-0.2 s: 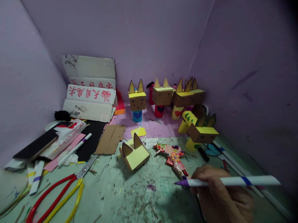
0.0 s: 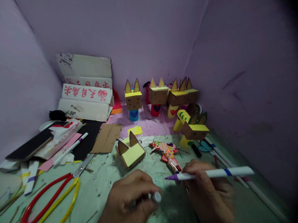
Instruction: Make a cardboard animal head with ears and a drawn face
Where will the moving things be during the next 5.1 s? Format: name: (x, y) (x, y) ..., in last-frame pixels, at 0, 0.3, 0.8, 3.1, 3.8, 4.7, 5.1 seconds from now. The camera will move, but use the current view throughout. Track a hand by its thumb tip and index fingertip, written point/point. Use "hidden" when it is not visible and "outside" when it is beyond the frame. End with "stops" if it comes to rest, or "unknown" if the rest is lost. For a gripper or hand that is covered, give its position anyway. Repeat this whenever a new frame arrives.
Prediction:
white marker with blue band: (210, 174) (198, 185) (176, 171) hidden hidden hidden hidden
white cap of blue-band marker: (156, 197) (151, 183) (150, 180) hidden hidden hidden hidden
crumpled white tissue: (67, 159) (67, 159) (67, 159) (66, 158) (51, 152) outside hidden
left hand: (153, 205)/(165, 203) (150, 184)/(158, 186) (149, 180)/(154, 185) (56, 158)/(63, 150) (42, 163)/(46, 158) outside outside
right hand: (196, 170)/(187, 174) (178, 183)/(173, 185) (163, 171)/(160, 178) (197, 194)/(189, 181) (200, 204)/(189, 199) (183, 192)/(174, 188) (182, 191)/(174, 187)

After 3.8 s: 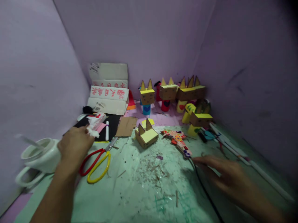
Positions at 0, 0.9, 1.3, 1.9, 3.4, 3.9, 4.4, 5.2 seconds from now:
cardboard animal head with ears and blue eyes: (147, 136) (147, 136) (147, 136) (147, 136) (147, 136) (147, 136) (147, 136) (139, 129)
white marker with purple band: (107, 131) (107, 131) (107, 131) (107, 131) hidden (152, 149) (157, 147) (190, 129)
white cap of purple-band marker: (108, 123) (108, 123) (108, 123) (108, 123) hidden (140, 141) (145, 140) (186, 120)
crumpled white tissue: (92, 131) (162, 192) hidden hidden hidden (90, 156) stops
left hand: (89, 136)/(89, 135) (145, 187)/(154, 196) (169, 203)/(174, 209) (136, 202)/(133, 211) (121, 132)/(121, 128) (139, 135)/(143, 138) (132, 133)/(136, 133) (139, 137)/(130, 119)
right hand: (200, 165)/(193, 163) (188, 162)/(182, 160) (188, 162)/(182, 160) (188, 166)/(183, 163) unknown

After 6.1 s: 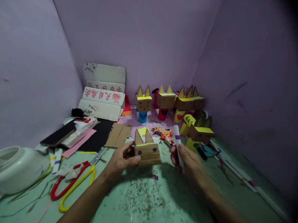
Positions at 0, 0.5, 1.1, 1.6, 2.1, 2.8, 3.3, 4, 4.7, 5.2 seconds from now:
cardboard animal head with ears and blue eyes: (147, 152) (146, 147) (146, 147) (146, 147) (146, 147) (150, 144) (150, 148) (154, 151) (156, 154) (158, 154)
white marker with purple band: (179, 147) (158, 175) (154, 197) (177, 187) (164, 180) (174, 151) (189, 143) (175, 153) (207, 160) (205, 168)
white cap of purple-band marker: (176, 130) (146, 164) (142, 192) (113, 161) (119, 152) hidden hidden (127, 152) stops
left hand: (141, 155)/(141, 142) (133, 161)/(140, 149) (134, 189)/(136, 199) (114, 164)/(118, 170) (121, 153)/(124, 151) (145, 147)/(143, 140) (147, 155)/(141, 143) (153, 158)/(143, 144) (154, 156)/(152, 147) (157, 158)/(153, 148)
right hand: (177, 143)/(172, 154) (165, 174)/(162, 194) (154, 201)/(174, 219) (175, 182)/(192, 207) (166, 179)/(163, 201) (172, 138)/(167, 151) (185, 138)/(182, 130) (162, 154)/(170, 143) (188, 155)/(179, 151) (185, 160)/(183, 167)

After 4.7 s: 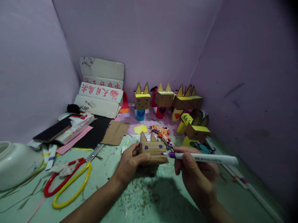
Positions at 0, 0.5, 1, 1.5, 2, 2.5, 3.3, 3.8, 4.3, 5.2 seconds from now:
white marker with purple band: (203, 158) (200, 166) (193, 169) (193, 168) (191, 168) (190, 170) (192, 166) (202, 163) (194, 166) (191, 166)
left hand: (151, 154)/(149, 145) (154, 156)/(150, 146) (155, 157)/(150, 146) (155, 157)/(149, 145) (155, 157)/(149, 145) (155, 159)/(150, 145) (155, 158)/(148, 146) (155, 156)/(149, 145) (154, 154)/(147, 145) (154, 154)/(148, 145)
right hand: (184, 154)/(176, 149) (181, 158)/(179, 164) (176, 161)/(174, 166) (174, 160)/(173, 166) (173, 160)/(172, 165) (171, 163)/(170, 167) (175, 159)/(173, 165) (183, 154)/(182, 161) (178, 159)/(175, 166) (173, 160)/(171, 165)

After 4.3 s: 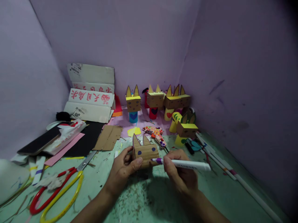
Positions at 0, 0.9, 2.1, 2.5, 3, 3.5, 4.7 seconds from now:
white marker with purple band: (182, 164) (179, 164) (177, 165) (177, 162) (179, 162) (192, 158) (175, 158)
right hand: (166, 158)/(164, 165) (162, 160)/(161, 165) (160, 161)/(160, 166) (162, 158)/(161, 165) (164, 157)/(164, 166) (174, 148)/(171, 151) (163, 149)/(165, 142)

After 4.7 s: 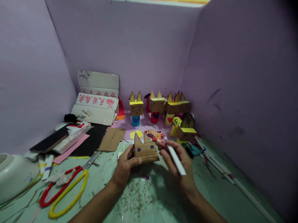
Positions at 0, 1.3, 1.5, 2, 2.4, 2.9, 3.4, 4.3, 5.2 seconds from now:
white marker with purple band: (176, 159) (181, 161) (181, 161) (180, 161) (180, 162) (183, 161) (183, 161) (181, 161) (180, 162)
right hand: (164, 150)/(166, 144) (167, 155)/(164, 159) (167, 155)/(165, 159) (166, 155)/(165, 159) (166, 157)/(164, 160) (168, 154)/(167, 160) (169, 154)/(167, 158) (166, 155)/(163, 157) (166, 156)/(164, 160)

